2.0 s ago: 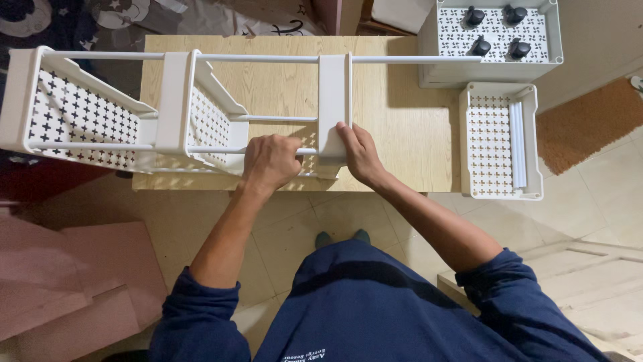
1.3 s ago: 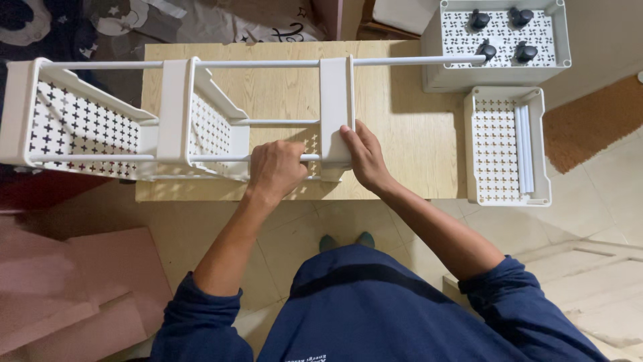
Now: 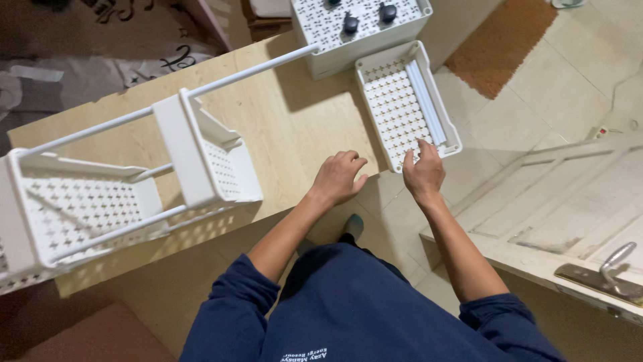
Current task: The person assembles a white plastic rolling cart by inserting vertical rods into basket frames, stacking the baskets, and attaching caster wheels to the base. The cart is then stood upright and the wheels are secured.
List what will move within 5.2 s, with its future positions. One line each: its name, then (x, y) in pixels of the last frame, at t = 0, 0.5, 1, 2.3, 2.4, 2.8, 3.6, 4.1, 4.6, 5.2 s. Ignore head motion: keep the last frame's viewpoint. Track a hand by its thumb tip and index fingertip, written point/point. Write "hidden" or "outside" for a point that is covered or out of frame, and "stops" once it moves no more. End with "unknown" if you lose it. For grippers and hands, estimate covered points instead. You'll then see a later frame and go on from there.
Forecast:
white three-tier cart frame: (75, 206) (75, 206) (75, 206) (75, 206) (75, 206) (75, 206) (67, 188) stops
white rod: (422, 104) (422, 104) (426, 108) (406, 138) (395, 145) (342, 172) (273, 160) (270, 150) stops
left hand: (365, 177)/(364, 163) (409, 124)/(415, 116) (414, 114)/(426, 104) (376, 145)/(373, 139) (365, 154)/(363, 149) (307, 185)/(304, 178) (186, 194)/(150, 175) (188, 192)/(156, 199) (189, 194)/(154, 203) (191, 195)/(158, 207)
right hand: (410, 151)/(418, 140) (434, 135)/(436, 129) (433, 136)/(434, 133) (404, 144)/(402, 133) (389, 150)/(387, 141) (340, 180)/(338, 173) (260, 170)/(255, 164) (252, 161)/(247, 153) (241, 162)/(255, 166) (228, 171)/(238, 160)

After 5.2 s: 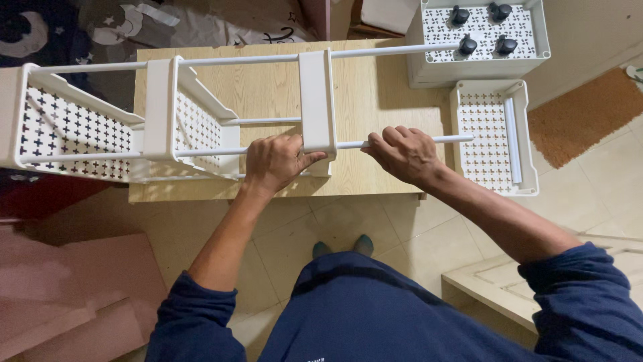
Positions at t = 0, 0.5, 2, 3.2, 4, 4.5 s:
white three-tier cart frame: (184, 119) (181, 121) (200, 138) (203, 134) (193, 138) (193, 138)
white rod: (404, 142) (403, 142) (414, 79) (377, 66) (370, 70) (370, 70)
left hand: (326, 160)/(289, 161) (324, 161)/(288, 162) (313, 133)/(294, 105) (322, 183)/(296, 187) (327, 194)/(319, 178) (426, 191)/(428, 176)
right hand: (363, 148)/(376, 142) (359, 149)/(373, 150) (340, 99)/(333, 92) (314, 126)/(320, 106) (374, 162)/(380, 149) (472, 185)/(485, 177)

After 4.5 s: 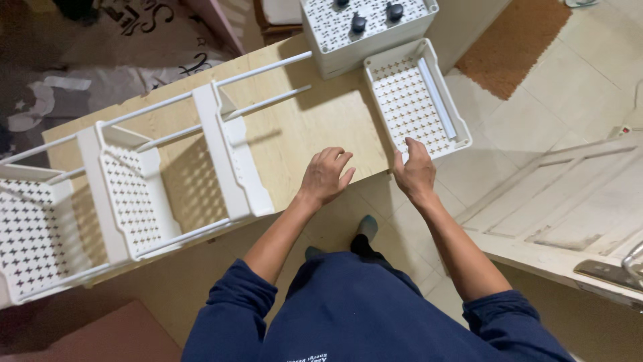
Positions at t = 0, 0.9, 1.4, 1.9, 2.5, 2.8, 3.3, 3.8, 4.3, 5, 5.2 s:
white three-tier cart frame: (121, 196) (121, 196) (121, 196) (121, 196) (121, 196) (121, 196) (121, 196) (130, 179) (128, 181) stops
white rod: (435, 99) (435, 99) (436, 115) (444, 115) (416, 128) (383, 144) (321, 174) (313, 184) (306, 188) (306, 184) (300, 184)
left hand: (352, 171)/(350, 156) (429, 101)/(434, 94) (429, 101)/(430, 102) (430, 99)/(429, 100) (397, 133)/(392, 131) (360, 154)/(356, 150) (276, 197)/(258, 171) (253, 216)/(217, 179) (254, 213)/(232, 214) stops
right hand: (398, 151)/(408, 139) (452, 129)/(460, 117) (449, 134)/(448, 130) (458, 123)/(462, 121) (426, 129)/(423, 124) (390, 145)/(388, 141) (322, 179)/(319, 174) (310, 190)/(303, 185) (300, 193)/(295, 189) (288, 191)/(293, 191) (286, 195)/(287, 184)

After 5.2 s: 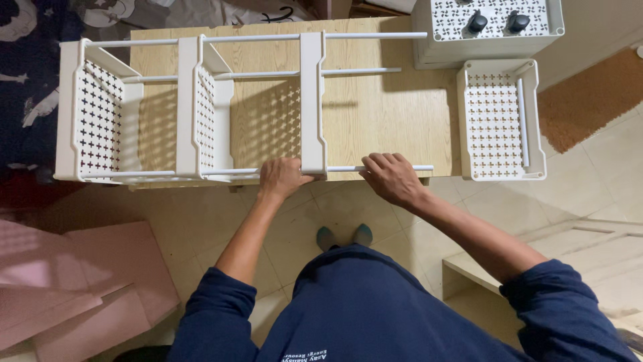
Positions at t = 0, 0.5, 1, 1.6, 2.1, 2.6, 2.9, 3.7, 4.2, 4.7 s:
white three-tier cart frame: (199, 111) (200, 110) (196, 106) (181, 119) (184, 111) (177, 104) (171, 89) (165, 110) stops
white rod: (376, 35) (376, 35) (382, 37) (376, 47) (369, 75) (359, 93) (358, 90) (359, 103) stops
white rod: (380, 168) (381, 169) (388, 165) (406, 103) (413, 43) (383, 14) (381, 6) (376, 27) stops
left hand: (314, 179)/(298, 172) (319, 181)/(298, 173) (316, 177)/(294, 168) (318, 147)/(287, 139) (311, 163)/(277, 170) (296, 122)/(260, 137) (291, 113)/(257, 120) (310, 128)/(296, 116) (411, 176)/(413, 156) (497, 148)/(503, 130)
right hand: (363, 174)/(367, 163) (358, 173)/(363, 174) (359, 166)/(366, 167) (372, 111)/(378, 103) (379, 53)/(383, 49) (362, 18)/(361, 10) (361, 14)/(361, 1) (400, 71)/(415, 39) (457, 160)/(479, 142) (513, 173)/(535, 162)

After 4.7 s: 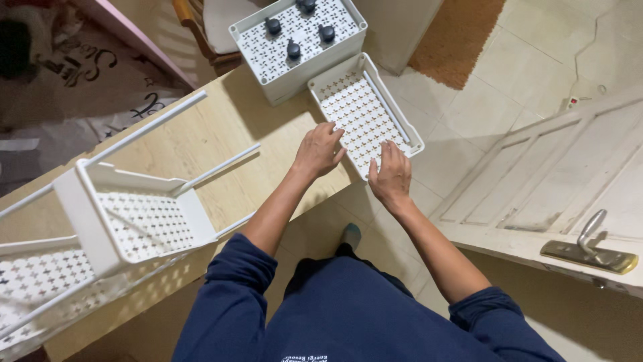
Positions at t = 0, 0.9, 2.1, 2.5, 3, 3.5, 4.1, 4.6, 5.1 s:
white three-tier cart frame: (40, 282) (40, 282) (40, 282) (40, 282) (40, 282) (40, 282) (31, 263) stops
white rod: (387, 107) (387, 111) (347, 141) (285, 174) (238, 196) (218, 190) (209, 193) stops
left hand: (345, 150)/(340, 133) (367, 110)/(376, 101) (321, 153)/(316, 146) (262, 192)/(257, 185) (203, 228)/(191, 211) (143, 249)/(126, 241) (155, 243)/(94, 226) stops
right hand: (373, 162)/(384, 143) (391, 138)/(396, 126) (348, 145)/(344, 140) (289, 178)/(282, 172) (243, 196)/(239, 192) (217, 195)/(210, 190) (204, 200)/(198, 196) (203, 207)/(196, 201) (182, 211)/(189, 208)

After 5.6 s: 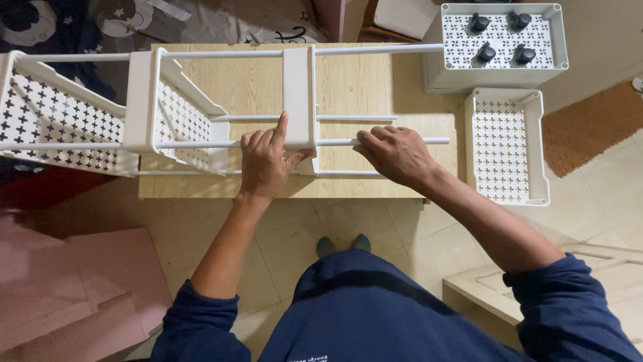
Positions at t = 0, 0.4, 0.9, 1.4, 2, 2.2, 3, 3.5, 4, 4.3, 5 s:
white rod: (383, 142) (384, 141) (382, 159) stops
white perforated basket: (505, 147) (505, 147) (505, 147) (505, 147) (519, 150) (508, 156) (522, 172) (553, 172) (563, 165) (574, 156) (548, 153)
left hand: (314, 156)/(284, 114) (318, 157)/(281, 116) (324, 163)/(301, 137) (454, 214)/(447, 189) (497, 160)/(485, 146) (481, 160)/(474, 151) (487, 175)/(481, 163) (540, 122)/(524, 109) (561, 149)/(556, 130) (567, 167)/(565, 147) (559, 209)/(553, 190)
right hand: (355, 148)/(363, 139) (359, 153)/(364, 131) (436, 145)/(444, 128) (501, 181)/(505, 169) (543, 165)/(553, 153) (541, 164)/(547, 156) (569, 150)/(568, 148) (606, 153)/(603, 146) (634, 127)/(635, 113) (635, 122)/outside (558, 137)/(570, 110)

